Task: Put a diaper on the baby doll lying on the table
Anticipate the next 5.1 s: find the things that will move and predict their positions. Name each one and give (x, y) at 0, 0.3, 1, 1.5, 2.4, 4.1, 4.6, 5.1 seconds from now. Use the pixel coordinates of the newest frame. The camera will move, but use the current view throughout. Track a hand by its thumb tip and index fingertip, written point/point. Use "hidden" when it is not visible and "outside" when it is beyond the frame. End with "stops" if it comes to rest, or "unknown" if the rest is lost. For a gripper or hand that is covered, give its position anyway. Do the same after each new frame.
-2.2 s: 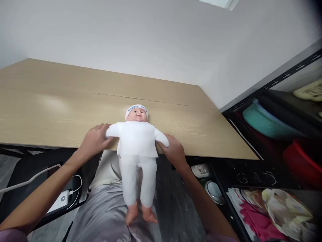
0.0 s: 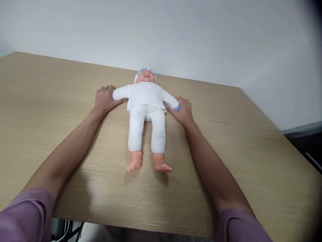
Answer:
left hand: (128, 101)/(116, 92) (124, 102)/(114, 93) (108, 112)/(98, 99) (109, 161)/(106, 141) outside/(153, 240) unknown
right hand: (166, 106)/(173, 101) (165, 109)/(172, 102) (179, 124)/(184, 113) (174, 172)/(177, 155) outside (172, 223)/(169, 196) outside/(131, 205) (120, 220)/(125, 183)

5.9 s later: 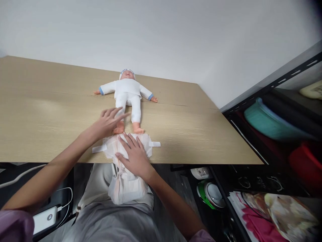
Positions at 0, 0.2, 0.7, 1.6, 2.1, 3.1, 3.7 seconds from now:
baby doll in white outfit: (128, 95) (128, 95) (128, 93) (124, 83) (124, 85) (124, 94) (126, 93)
white diaper with orange print: (129, 168) (128, 166) (130, 165) hidden hidden (126, 115) (126, 115)
left hand: (116, 124)/(127, 115) (121, 128)/(138, 125) (136, 120)/(142, 121) (136, 96)/(140, 86) (135, 101)/(139, 91) (110, 123)/(118, 121) (108, 121)/(119, 120)

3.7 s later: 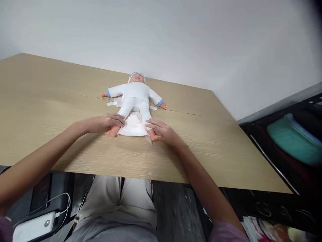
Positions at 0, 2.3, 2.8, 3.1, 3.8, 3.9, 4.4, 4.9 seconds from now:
baby doll in white outfit: (136, 98) (134, 111) stops
left hand: (115, 128)/(126, 128) (128, 98)/(121, 105) (152, 115)/(150, 112) (151, 121)/(150, 112) (151, 123)/(151, 110) (151, 123)/(151, 110) (150, 123)/(152, 103) (148, 122)/(153, 103)
right hand: (155, 131)/(145, 126) (151, 108)/(152, 110) (155, 118)/(157, 119) (154, 122)/(158, 122) (157, 111)/(161, 119) (157, 111)/(161, 119) (152, 107)/(153, 114) (146, 110)/(146, 111)

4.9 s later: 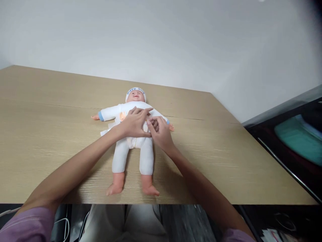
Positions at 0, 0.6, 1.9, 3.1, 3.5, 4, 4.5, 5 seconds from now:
left hand: (151, 133)/(154, 112) (146, 118)/(147, 99) (111, 129)/(103, 130) (130, 107)/(127, 117) (125, 113)/(123, 112) (124, 115)/(122, 116) (125, 126)/(131, 120) (127, 131)/(136, 119)
right hand: (148, 121)/(148, 122) (150, 132)/(143, 117) (150, 132)/(146, 115) (122, 119)/(121, 103) (125, 115)/(123, 103) (130, 115)/(123, 106) (134, 114)/(127, 109) (147, 110)/(139, 101)

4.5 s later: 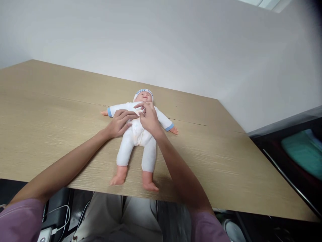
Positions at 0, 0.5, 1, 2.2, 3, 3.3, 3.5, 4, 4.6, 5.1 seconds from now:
left hand: (132, 124)/(138, 118) (134, 128)/(143, 119) (140, 148)/(138, 150) (138, 138)/(132, 139) (136, 137)/(125, 131) (136, 138)/(129, 131) (137, 138)/(132, 136) (135, 131)/(135, 130) (137, 135)/(135, 130) (135, 127)/(134, 130)
right hand: (141, 113)/(135, 108) (154, 111)/(147, 101) (150, 153)/(142, 151) (142, 145)/(142, 140) (147, 139)/(155, 136) (147, 140)/(151, 139) (146, 140)/(147, 140) (143, 137)/(145, 141) (145, 136)/(146, 139) (146, 136)/(151, 141)

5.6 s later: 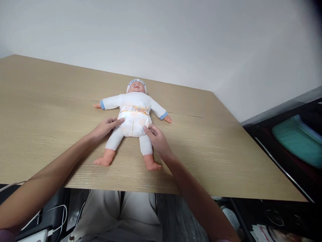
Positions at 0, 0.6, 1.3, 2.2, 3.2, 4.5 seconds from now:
left hand: (126, 120)/(125, 125) (127, 121)/(127, 125) (125, 116)/(120, 127) (126, 117)/(119, 127) (130, 129)/(128, 124) (125, 121)/(124, 125)
right hand: (143, 127)/(148, 134) (145, 125)/(146, 131) (145, 124)/(143, 129) (145, 124)/(146, 132) (137, 132)/(144, 136) (144, 126)/(148, 133)

